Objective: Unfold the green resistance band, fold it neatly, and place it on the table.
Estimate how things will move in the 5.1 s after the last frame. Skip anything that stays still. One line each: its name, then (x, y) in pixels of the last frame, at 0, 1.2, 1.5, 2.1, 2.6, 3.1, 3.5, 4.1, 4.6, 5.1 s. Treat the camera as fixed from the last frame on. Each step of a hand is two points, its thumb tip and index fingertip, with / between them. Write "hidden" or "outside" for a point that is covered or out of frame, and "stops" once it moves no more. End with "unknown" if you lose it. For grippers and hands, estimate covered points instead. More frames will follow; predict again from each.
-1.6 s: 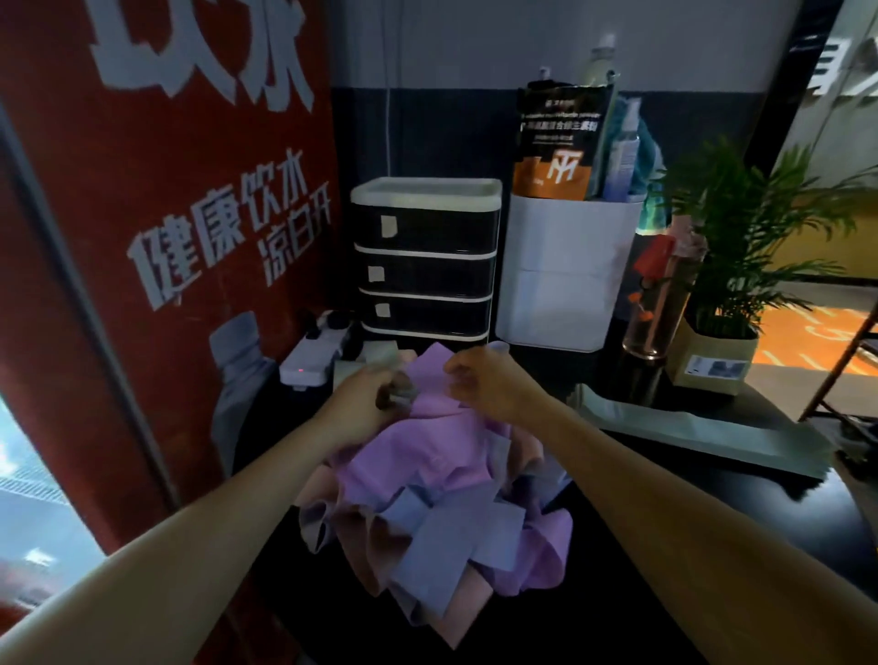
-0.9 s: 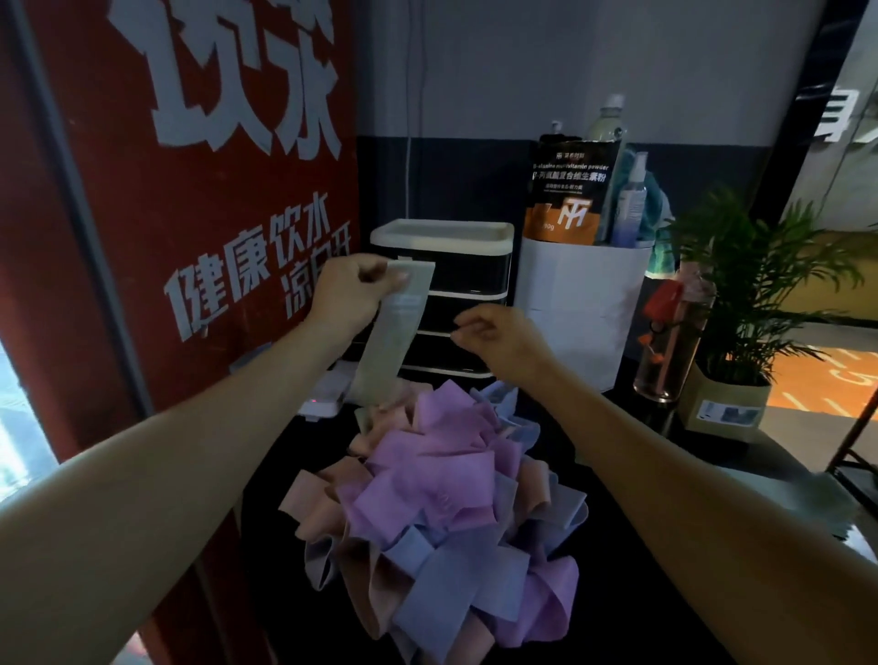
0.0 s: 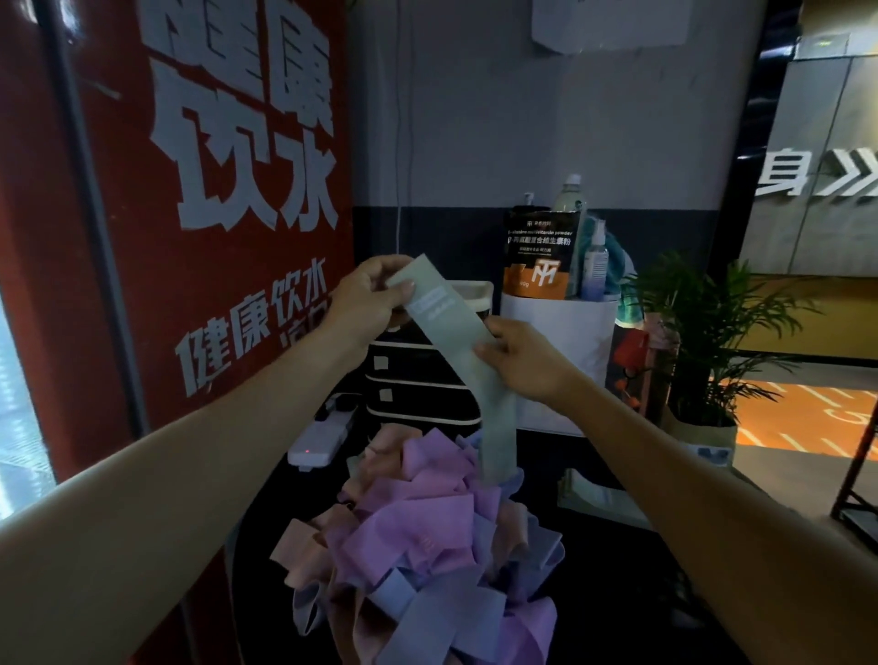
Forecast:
green resistance band: (473, 359) (490, 462) (525, 455) (602, 463) (663, 499) (669, 516) (667, 515) (651, 517) (653, 514) (699, 524)
pile of pink and purple resistance bands: (425, 542) (425, 542) (425, 542) (425, 542) (425, 542) (425, 542) (425, 542) (425, 542) (425, 542) (436, 561)
left hand: (413, 281)/(417, 263) (395, 407)/(396, 414) (411, 389)/(410, 391) (484, 400)/(485, 400) (565, 442)/(564, 449) (574, 469)/(568, 466) (579, 467)/(564, 456) (604, 527)/(610, 494) (596, 505)/(606, 466) (459, 473)/(465, 453)
right hand: (473, 342)/(473, 350) (545, 498)/(554, 490) (616, 503)/(621, 501) (730, 487)/(730, 478) (804, 508)/(802, 500) (815, 524)/(807, 519) (807, 515)/(805, 499) (688, 548)/(675, 495) (675, 531)/(663, 481) (531, 507)/(534, 476)

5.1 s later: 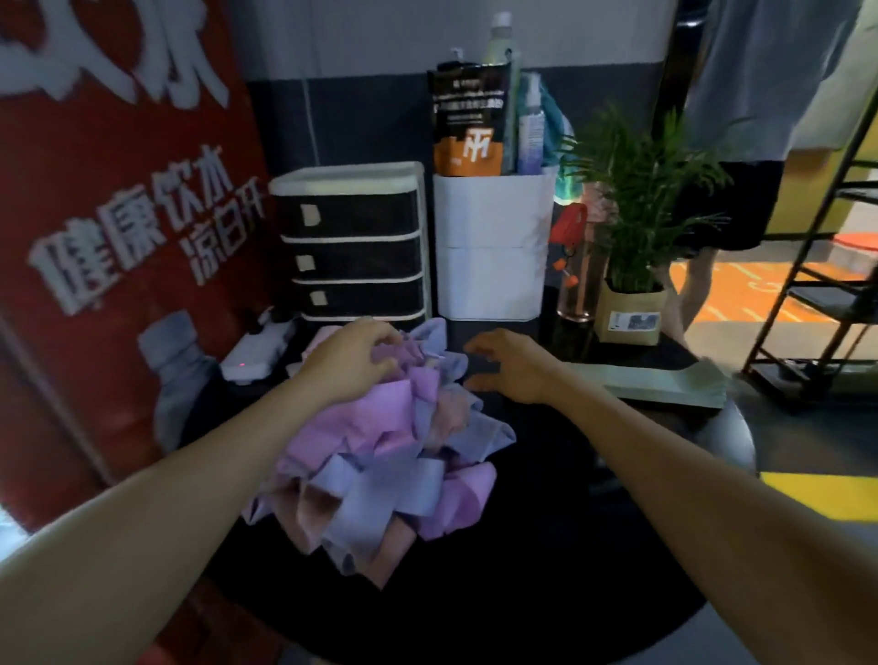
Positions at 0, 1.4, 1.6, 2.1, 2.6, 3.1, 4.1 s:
green resistance band: hidden hidden hidden (302, 328) (329, 272) (323, 251) (331, 168)
pink resistance band: hidden hidden hidden hidden (343, 321) (344, 300) (375, 196)
pile of pink and purple resistance bands: (384, 446) (362, 444) (371, 439) (356, 424) (343, 450) stops
left hand: (394, 361)/(400, 341) (272, 374)/(270, 377) (285, 384)/(284, 393) (300, 334)/(306, 333) (317, 246)/(318, 247) (296, 158)/(295, 165) (274, 64)/(284, 77)
right hand: (468, 383)/(471, 356) (368, 376)/(362, 341) (369, 363)/(368, 337) (375, 343)/(377, 330) (359, 304)/(367, 277) (357, 278)/(354, 251) (371, 57)/(373, 66)

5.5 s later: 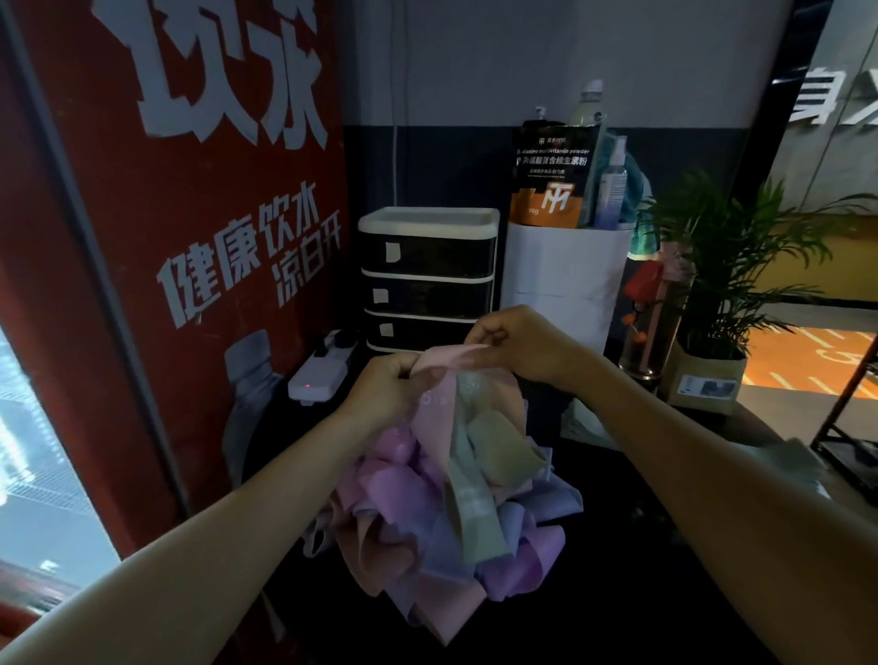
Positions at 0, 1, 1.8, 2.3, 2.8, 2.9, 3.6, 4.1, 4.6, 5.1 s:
green resistance band: (487, 452) (511, 392) (532, 389) (548, 420) (537, 457) (547, 469) (532, 445) (568, 492) (671, 462) (758, 438)
pink resistance band: (442, 398) (423, 407) (496, 472) (483, 464) (460, 447) (465, 453) (503, 425) (463, 420) (420, 398) (420, 398)
left hand: (440, 368)/(444, 376) (415, 332)/(419, 356) (514, 313)/(528, 327) (523, 338)/(545, 319) (500, 359)/(520, 371) (488, 405)/(508, 410) (460, 377)/(457, 381) (465, 389)/(463, 368) (689, 402)/(687, 401) (673, 461)/(655, 447)
right hand: (459, 362)/(461, 356) (504, 329)/(515, 345) (557, 285)/(562, 303) (556, 323)/(553, 322) (619, 343)/(609, 356) (627, 350)/(614, 360) (620, 367)/(609, 370) (649, 377)/(639, 376) (745, 338)/(744, 349) (869, 414)/(867, 414)

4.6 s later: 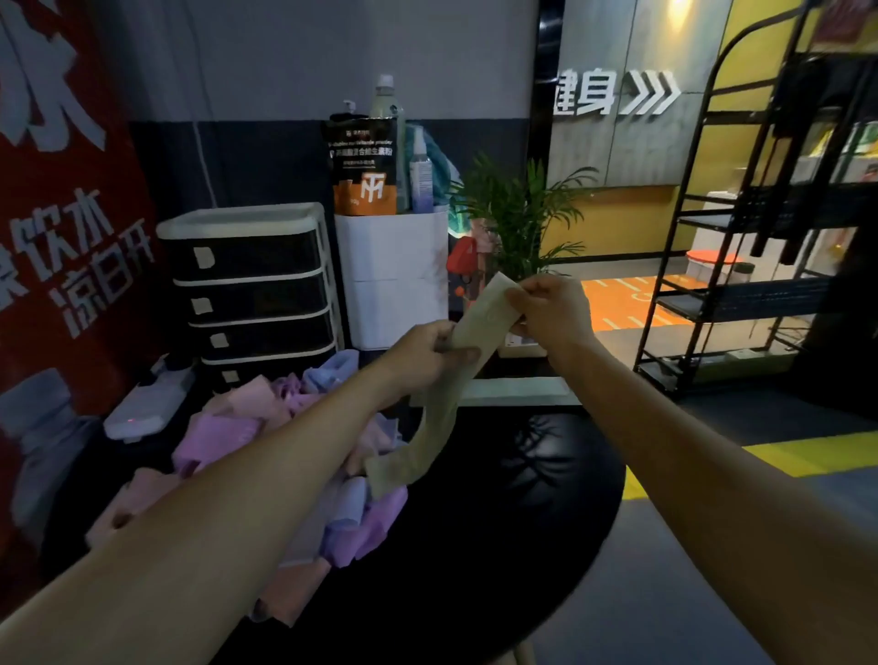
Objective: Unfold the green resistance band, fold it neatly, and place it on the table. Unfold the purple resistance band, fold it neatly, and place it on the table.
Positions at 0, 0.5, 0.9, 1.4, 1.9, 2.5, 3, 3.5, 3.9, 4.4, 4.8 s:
green resistance band: (442, 398) (514, 370) (509, 371) (504, 386) (496, 387) (498, 384) (510, 391) stops
pile of pink and purple resistance bands: (268, 480) (268, 480) (268, 480) (268, 480) (268, 480) (268, 480) (291, 491) (289, 497) (283, 460) (280, 487) (283, 489)
left hand: (478, 349)/(475, 348) (481, 401)/(471, 393) (425, 359)/(421, 353) (427, 372)/(425, 364) (443, 405)/(438, 367) (426, 357)/(420, 338) (282, 435)/(271, 416) (216, 506)/(193, 454) (165, 414)/(176, 421) (155, 419)/(144, 437) (198, 481)/(164, 429)
right hand: (510, 289)/(509, 298) (610, 332)/(608, 332) (595, 348)/(594, 352) (593, 367)/(592, 370) (502, 404)/(503, 365) (465, 393)/(467, 359) (331, 417)/(342, 407) (293, 444)/(294, 418) (286, 332)/(277, 312) (218, 453)/(200, 407) (299, 459)/(249, 456)

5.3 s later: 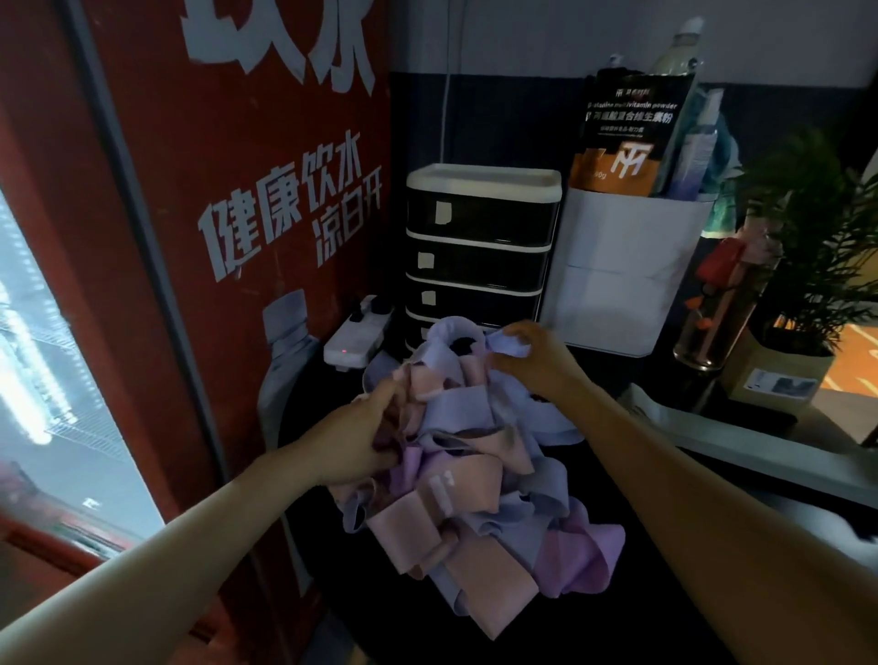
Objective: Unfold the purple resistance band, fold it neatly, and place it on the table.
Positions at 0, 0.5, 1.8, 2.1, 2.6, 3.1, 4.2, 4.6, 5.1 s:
lavender-purple resistance band: hidden hidden (506, 396) (524, 443) (560, 445) (668, 428) (789, 539) (852, 593) (817, 584)
pile of pink and purple resistance bands: (466, 473) (462, 472) (473, 450) (467, 454) (472, 456) (474, 450) (458, 428) stops
left hand: (401, 458)/(401, 407) (447, 436)/(409, 387) (435, 394)/(423, 395) (511, 577)/(496, 488) (500, 503)/(511, 508) (602, 494)/(578, 474) (751, 522)/(737, 469) (762, 470)/(746, 479) (756, 560)/(771, 539)
right hand: (485, 357)/(501, 346) (479, 409)/(480, 382) (500, 447)/(489, 427) (544, 495)/(529, 454) (590, 423)/(605, 447) (722, 352)/(710, 359) (841, 489)/(833, 490) outside outside

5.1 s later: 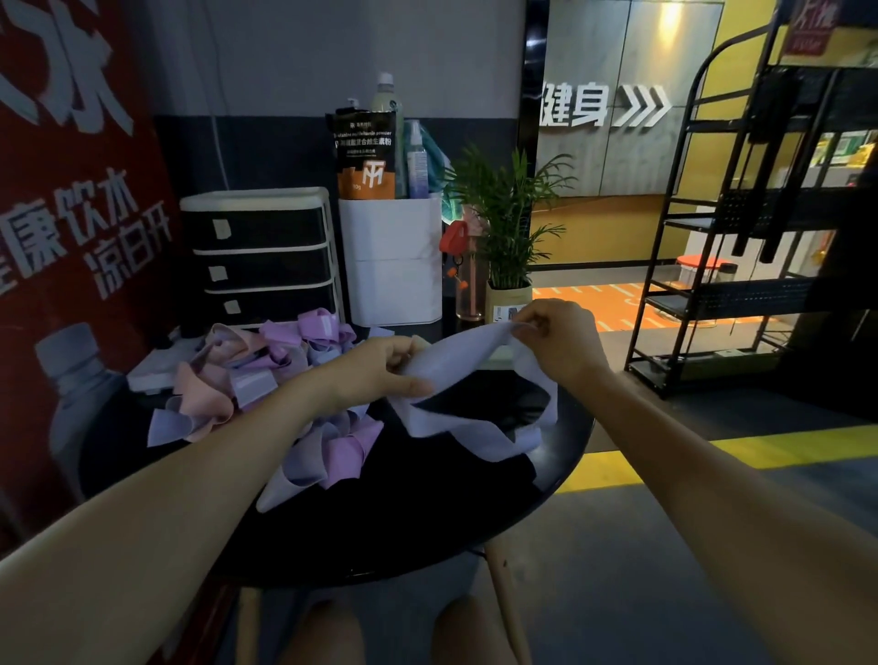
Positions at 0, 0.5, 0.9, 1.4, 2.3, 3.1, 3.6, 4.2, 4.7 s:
lavender-purple resistance band: (473, 391) (461, 400) (443, 400) (434, 406) (469, 362) (486, 405) stops
left hand: (435, 386)/(437, 370) (387, 361)/(383, 368) (365, 373)/(356, 369) (408, 321)/(408, 315) (466, 394)/(469, 369) (411, 370)/(405, 365) (411, 383)/(414, 368) (447, 407)/(442, 393) (435, 402)/(432, 390)
right hand: (525, 320)/(515, 323) (505, 350)/(500, 351) (494, 369)/(500, 387) (413, 331)/(417, 312) (520, 254)/(516, 262) (583, 392)/(575, 389) (586, 396)/(585, 387) (524, 400)/(527, 408) (507, 397)/(507, 385)

